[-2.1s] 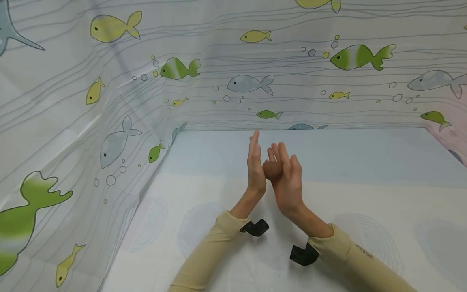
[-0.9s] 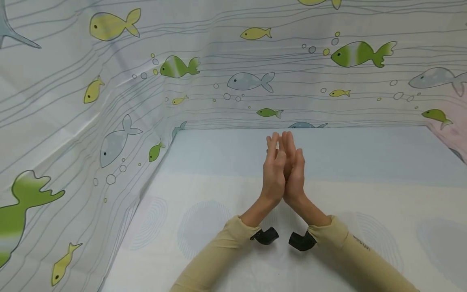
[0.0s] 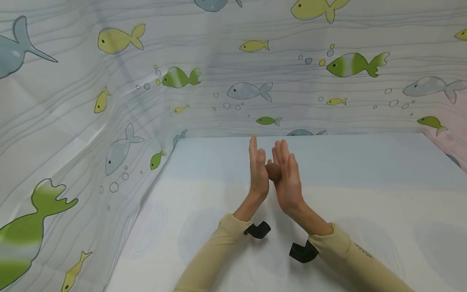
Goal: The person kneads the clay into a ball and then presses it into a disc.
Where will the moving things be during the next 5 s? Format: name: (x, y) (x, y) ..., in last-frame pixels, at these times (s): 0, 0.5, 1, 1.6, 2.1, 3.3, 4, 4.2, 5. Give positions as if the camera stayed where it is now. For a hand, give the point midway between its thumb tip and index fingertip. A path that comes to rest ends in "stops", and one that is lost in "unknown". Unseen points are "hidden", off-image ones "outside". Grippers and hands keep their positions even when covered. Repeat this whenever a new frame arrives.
brown clay ball: (273, 172) (289, 175) (289, 176) (268, 179) (271, 176) (280, 183) (275, 181) (278, 180) (292, 178)
left hand: (253, 141) (276, 155) (277, 151) (247, 139) (254, 143) (268, 144) (262, 138) (268, 143) (291, 159)
right hand: (284, 146) (299, 139) (299, 143) (274, 161) (285, 152) (283, 159) (286, 162) (291, 155) (308, 137)

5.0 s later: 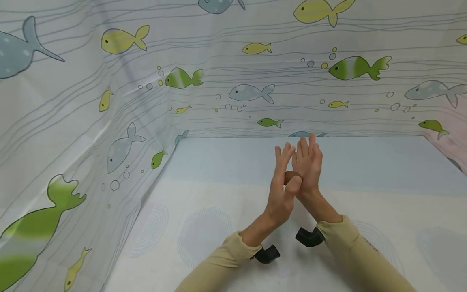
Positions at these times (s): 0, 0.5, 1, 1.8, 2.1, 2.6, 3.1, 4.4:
brown clay ball: (293, 179) (284, 181) (276, 180) (293, 182) (296, 183) (287, 183) (278, 182) hidden
left hand: (292, 161) (274, 151) (256, 141) (283, 155) (285, 156) (278, 146) (258, 137) (291, 153)
right hand: (310, 139) (288, 153) (283, 158) (308, 139) (306, 139) (288, 148) (285, 160) (294, 145)

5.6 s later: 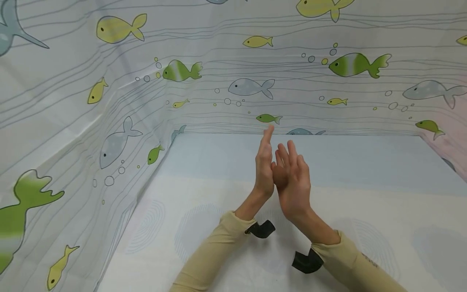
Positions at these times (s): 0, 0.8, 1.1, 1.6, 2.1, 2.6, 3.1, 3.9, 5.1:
brown clay ball: (279, 175) (292, 173) (291, 178) (280, 172) (281, 173) (292, 177) (287, 170) (281, 170) (289, 172)
left hand: (267, 136) (295, 151) (287, 143) (266, 124) (267, 134) (287, 150) (289, 149) (263, 130) (285, 149)
right hand: (292, 148) (309, 132) (294, 142) (289, 151) (296, 143) (303, 137) (301, 136) (287, 145) (305, 133)

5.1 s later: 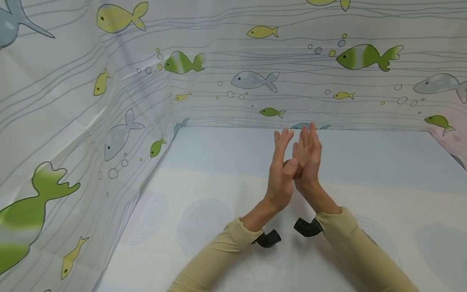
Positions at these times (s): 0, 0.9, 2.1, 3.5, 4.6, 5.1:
brown clay ball: (292, 169) (276, 170) (295, 173) (279, 170) hidden (286, 169)
left hand: (289, 145) (255, 123) (288, 145) (267, 125) (297, 139) (273, 125)
right hand: (310, 128) (284, 149) (303, 132) (296, 147) (295, 140) (295, 145)

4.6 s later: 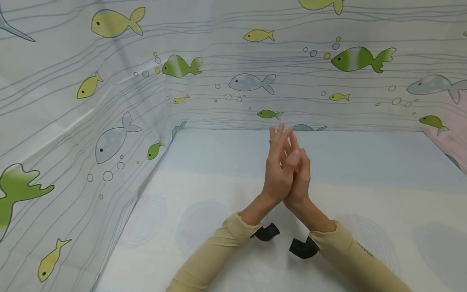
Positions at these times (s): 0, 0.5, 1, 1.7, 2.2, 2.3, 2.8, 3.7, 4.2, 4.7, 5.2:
brown clay ball: hidden (282, 169) (277, 167) (295, 169) (285, 172) (284, 171) (275, 170) (295, 170) (283, 173) (281, 172) (292, 172)
left hand: (292, 140) (269, 126) (263, 128) (287, 142) (271, 135) (266, 131) (256, 126) (288, 143) (267, 128) (262, 123) (284, 142)
right hand: (290, 141) (290, 145) (294, 142) (313, 130) (293, 145) (292, 147) (289, 149) (307, 133) (292, 151) (294, 154) (306, 136)

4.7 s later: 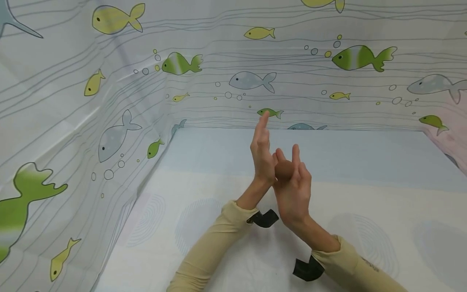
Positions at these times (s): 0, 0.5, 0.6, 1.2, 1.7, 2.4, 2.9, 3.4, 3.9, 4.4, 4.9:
brown clay ball: (284, 170) (294, 171) (297, 171) (293, 175) (280, 175) (293, 174) (298, 175) (290, 177) (282, 175) (292, 175) (297, 175)
left hand: (264, 121) (287, 140) (292, 144) (284, 137) (263, 128) (285, 143) (296, 146) (276, 137) (262, 125) (281, 141) (294, 150)
right hand: (297, 152) (309, 135) (313, 134) (306, 140) (290, 151) (320, 131) (308, 135) (296, 143) (294, 151) (312, 129) (312, 129)

